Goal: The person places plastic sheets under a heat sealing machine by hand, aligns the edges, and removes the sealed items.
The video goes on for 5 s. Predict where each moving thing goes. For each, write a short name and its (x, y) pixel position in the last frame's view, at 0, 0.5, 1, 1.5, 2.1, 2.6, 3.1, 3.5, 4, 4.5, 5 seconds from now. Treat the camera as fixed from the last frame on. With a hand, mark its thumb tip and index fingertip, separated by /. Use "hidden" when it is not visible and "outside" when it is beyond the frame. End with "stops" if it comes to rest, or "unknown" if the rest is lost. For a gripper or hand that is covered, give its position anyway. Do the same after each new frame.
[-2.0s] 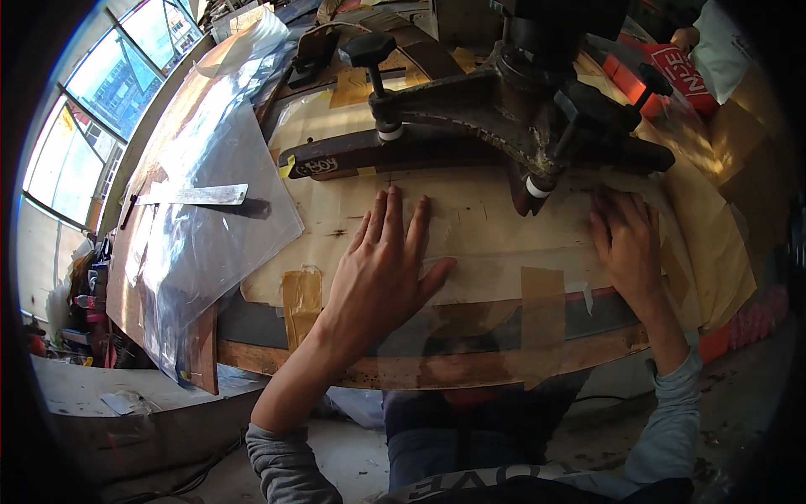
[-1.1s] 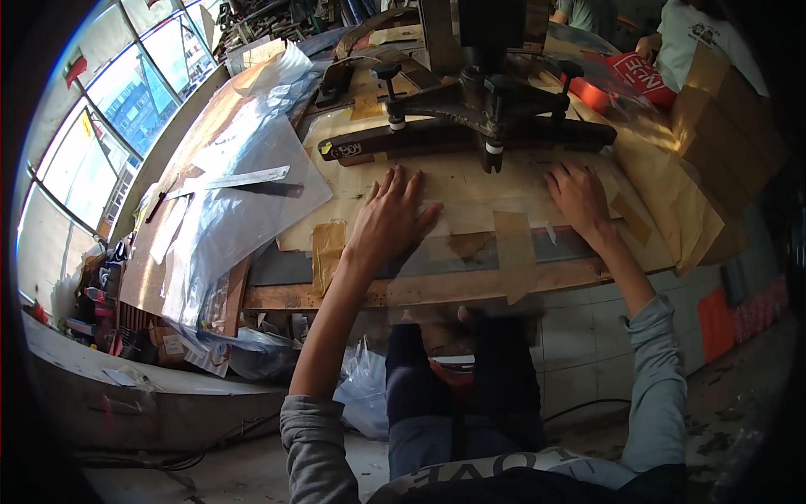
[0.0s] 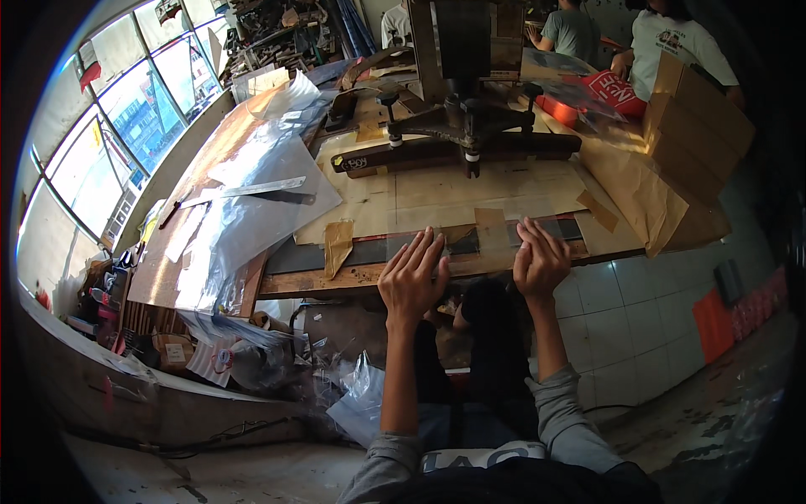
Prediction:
clear plastic sheet: (469, 215) (469, 216) (469, 216) (469, 215) (470, 216) (467, 225) (467, 222) (476, 251) (468, 285) (482, 284) (481, 282)
narrow clear plastic strip: hidden hidden hidden hidden hidden hidden hidden (453, 184) (453, 184) (470, 198) (469, 197)
right hand: (526, 243)/(522, 225) (527, 243)/(523, 226) (527, 244)/(523, 226) (527, 244)/(524, 226) (529, 244)/(525, 226) (487, 284)/(503, 244) (501, 245)/(493, 231) (528, 257)/(517, 243) (501, 362)/(496, 326) (505, 221)/(504, 206) (505, 206)/(505, 210)

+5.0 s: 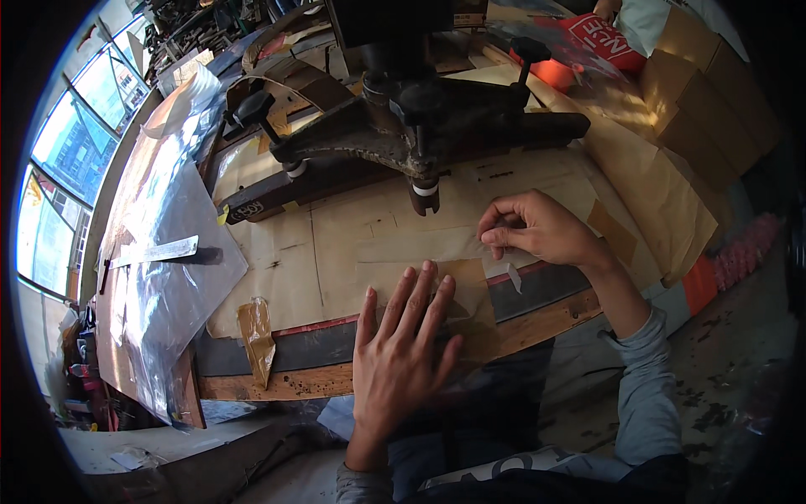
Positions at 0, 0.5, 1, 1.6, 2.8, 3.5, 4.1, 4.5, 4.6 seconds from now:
clear plastic sheet: (453, 366) (450, 365) (452, 382) (463, 424) (440, 412) (499, 406) (492, 392) (470, 423) (468, 425)
narrow clear plastic strip: (426, 251) (428, 246) (427, 248) (560, 274) hidden hidden hidden hidden hidden
right hand: (482, 237)/(481, 238) (484, 238)/(481, 239) (493, 263)/(501, 241) (568, 253)/(568, 253) (534, 353)/(527, 342) (640, 375)/(562, 313) (595, 340)/(584, 302) (569, 347)/(577, 310) (576, 358)/(572, 336)

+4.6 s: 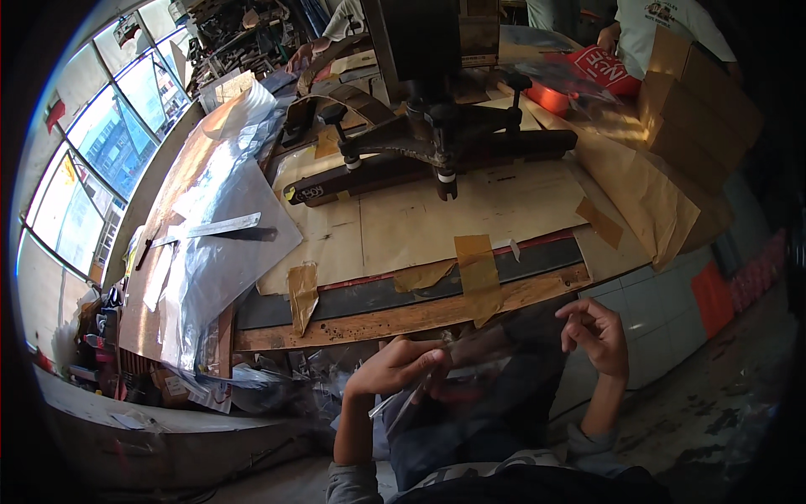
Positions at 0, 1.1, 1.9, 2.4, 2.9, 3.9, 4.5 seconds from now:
clear plastic sheet: (479, 381) (470, 398) (457, 420) (455, 418) (455, 419) (456, 409) (455, 398)
left hand: (442, 351)/(441, 370) (395, 374)/(409, 381) (409, 395)/(412, 402) (405, 396)/(409, 403) (404, 397)/(408, 405) (402, 401)/(406, 409) (412, 402)/(410, 399)
right hand: (572, 320)/(569, 304) (487, 371)/(476, 318) (499, 175)/(493, 168) (494, 174)/(482, 160) (501, 171)/(488, 163) stops

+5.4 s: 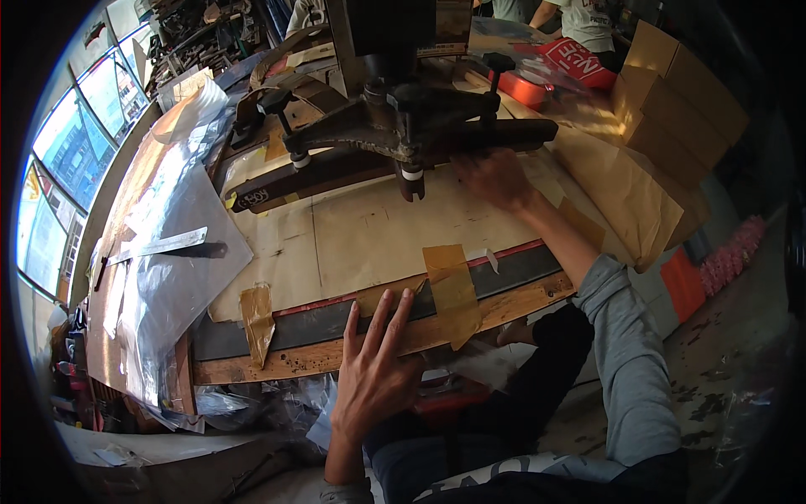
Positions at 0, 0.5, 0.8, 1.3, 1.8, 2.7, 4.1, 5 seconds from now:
clear plastic sheet: (435, 384) (433, 389) (432, 388) (431, 388) (430, 387) (429, 388) (458, 418) (452, 430)
small piece of yellow tape: (441, 165) (437, 169) (430, 170) hidden hidden (466, 166) hidden (549, 360)
left hand: (413, 373)/(409, 375) (412, 374)/(409, 372) (413, 372)/(410, 371) (412, 371)/(407, 374) (416, 369)/(410, 371) (416, 371)/(417, 365) (404, 398)/(407, 392) (381, 381)/(382, 390)
right hand: (460, 171)/(449, 152) (456, 169)/(452, 157) (446, 173)/(438, 163) (435, 177)/(428, 167) (441, 170)/(447, 169) (477, 172)/(480, 167) (587, 355)/(588, 356) (553, 362)/(551, 360)

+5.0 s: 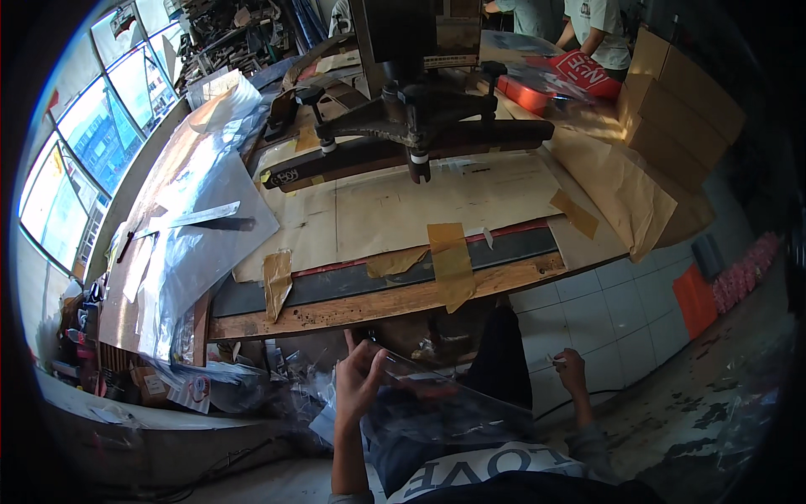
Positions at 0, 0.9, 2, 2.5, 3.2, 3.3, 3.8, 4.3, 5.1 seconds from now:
clear plastic sheet: (447, 406) (441, 321) (435, 260) (433, 259) stops
left hand: (383, 351)/(383, 362) (351, 298)/(323, 268) (395, 295)/(370, 255) (390, 294)/(364, 256) (381, 294)/(358, 256) (379, 293)/(356, 256) stops
right hand: (556, 362)/(554, 360) (553, 279)/(551, 262) (527, 231)/(523, 215) (521, 232)/(518, 217) (513, 232)/(517, 213) (514, 234)/(518, 215) (521, 233)/(522, 219) stops

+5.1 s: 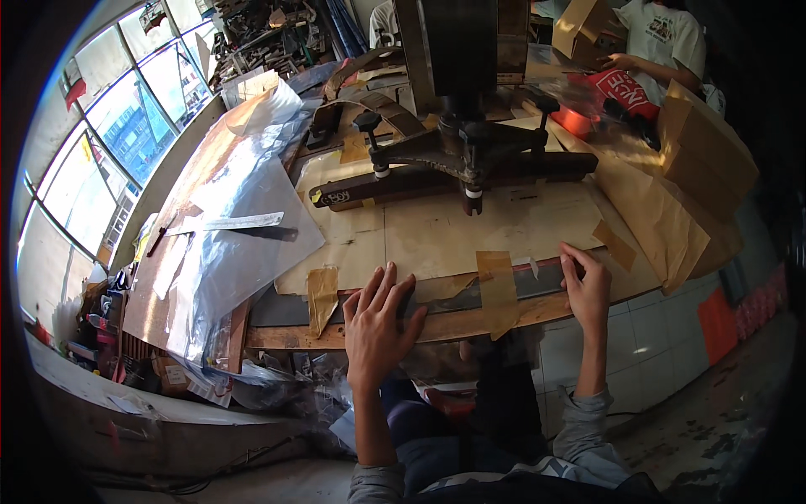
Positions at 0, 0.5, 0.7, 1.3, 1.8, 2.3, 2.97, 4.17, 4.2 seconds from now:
clear plastic sheet: (476, 277) (472, 275) (474, 274) (472, 274) (471, 274) (470, 273) (470, 273) (464, 301) (464, 302)
left hand: (421, 310)/(407, 278) (419, 313)/(406, 283) (417, 319)/(407, 299) (408, 340)/(413, 317) (407, 344)/(412, 321) (408, 342)/(410, 322) (408, 343)/(412, 321) (397, 362)/(398, 351) (394, 361)/(397, 351)
right hand: (562, 256)/(561, 246) (533, 299)/(550, 272) (533, 314)/(538, 283) (547, 317)/(541, 288) (547, 319)/(540, 289) (546, 320)/(541, 290) (546, 319)/(541, 290) (498, 357)/(510, 314) (494, 361)/(502, 321)

